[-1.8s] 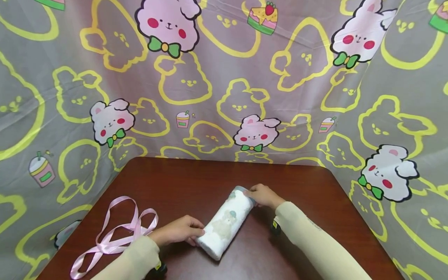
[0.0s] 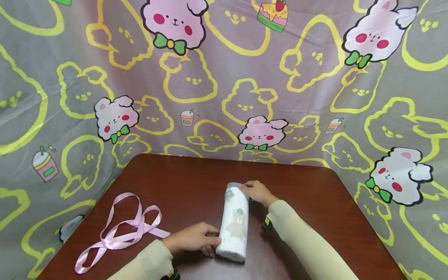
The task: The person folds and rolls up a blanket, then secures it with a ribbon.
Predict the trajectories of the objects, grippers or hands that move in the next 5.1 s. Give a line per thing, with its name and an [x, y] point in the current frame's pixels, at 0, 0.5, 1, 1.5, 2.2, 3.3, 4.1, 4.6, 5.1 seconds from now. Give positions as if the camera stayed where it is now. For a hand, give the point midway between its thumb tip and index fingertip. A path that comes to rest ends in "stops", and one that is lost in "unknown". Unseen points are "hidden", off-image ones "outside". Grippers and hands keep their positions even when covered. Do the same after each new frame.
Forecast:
pink satin ribbon: [122, 233] [122, 233] [122, 233] [122, 233] [131, 244] [143, 238] [187, 188] [208, 180] [228, 178]
left hand: [222, 239] [193, 229] [145, 222] [111, 222] unknown
right hand: [240, 188] [241, 184] [220, 178] [190, 198] [153, 223] [196, 199] [232, 158] [268, 153] [309, 157]

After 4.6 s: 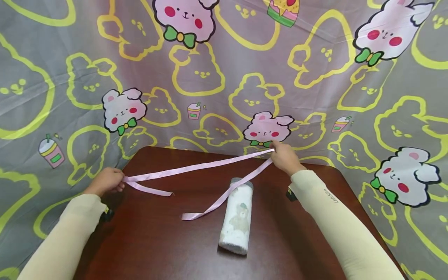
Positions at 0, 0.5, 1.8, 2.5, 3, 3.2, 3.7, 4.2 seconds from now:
pink satin ribbon: [210, 164] [229, 167] [241, 177] [240, 178] [242, 179] [231, 178] stops
left hand: [123, 179] [129, 173] [147, 154] [153, 159] [162, 165] [178, 170] [183, 179] [187, 180]
right hand: [272, 149] [314, 155] [351, 177] [343, 183] [329, 180] [310, 182] [301, 188] [285, 186]

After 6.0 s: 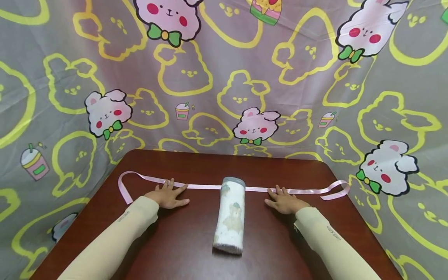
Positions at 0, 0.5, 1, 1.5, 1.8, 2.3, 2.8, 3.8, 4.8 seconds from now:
rolled white bear-print blanket: [230, 214] [230, 214] [230, 214] [230, 214] [230, 214] [230, 216] [228, 215] [231, 199] [233, 197]

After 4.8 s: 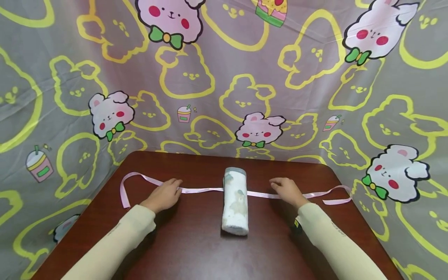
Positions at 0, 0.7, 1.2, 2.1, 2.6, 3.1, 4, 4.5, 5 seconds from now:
left hand: [181, 187] [173, 196] [171, 200] [169, 201] [171, 189] [171, 193] [169, 194] [169, 191] [164, 189]
right hand: [270, 183] [289, 198] [291, 205] [304, 198] [318, 201] unknown

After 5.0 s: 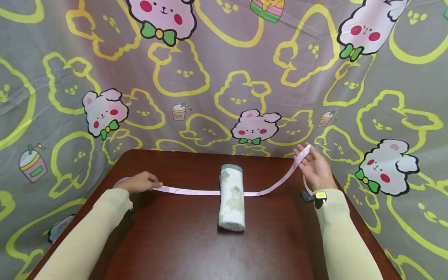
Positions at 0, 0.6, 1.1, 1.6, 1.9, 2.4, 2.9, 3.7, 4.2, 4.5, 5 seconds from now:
pink satin ribbon: [218, 193] [218, 192] [217, 192] [216, 192] [214, 193] [220, 190] [220, 194] [219, 195] [207, 211] [220, 195] [218, 197]
left hand: [160, 188] [150, 184] [143, 181] [140, 179] [141, 174] [140, 175] [140, 174] [146, 174] [145, 178] [145, 177] [138, 179]
right hand: [308, 145] [284, 127] [250, 120] [215, 127] [198, 143] [169, 176] [148, 202] [144, 225] [168, 205] [155, 225] [196, 187]

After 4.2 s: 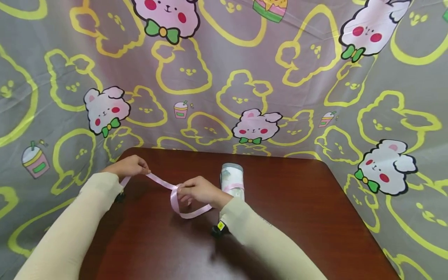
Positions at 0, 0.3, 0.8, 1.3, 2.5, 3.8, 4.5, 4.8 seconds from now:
pink satin ribbon: [209, 207] [221, 192] [220, 193] [222, 192] [222, 192] [227, 190] stops
left hand: [148, 174] [148, 173] [142, 174] [143, 165] [177, 135] [255, 161] [227, 177] [215, 191]
right hand: [171, 200] [158, 220] [199, 183] [241, 175] [243, 189] [248, 188] [252, 191] [251, 195]

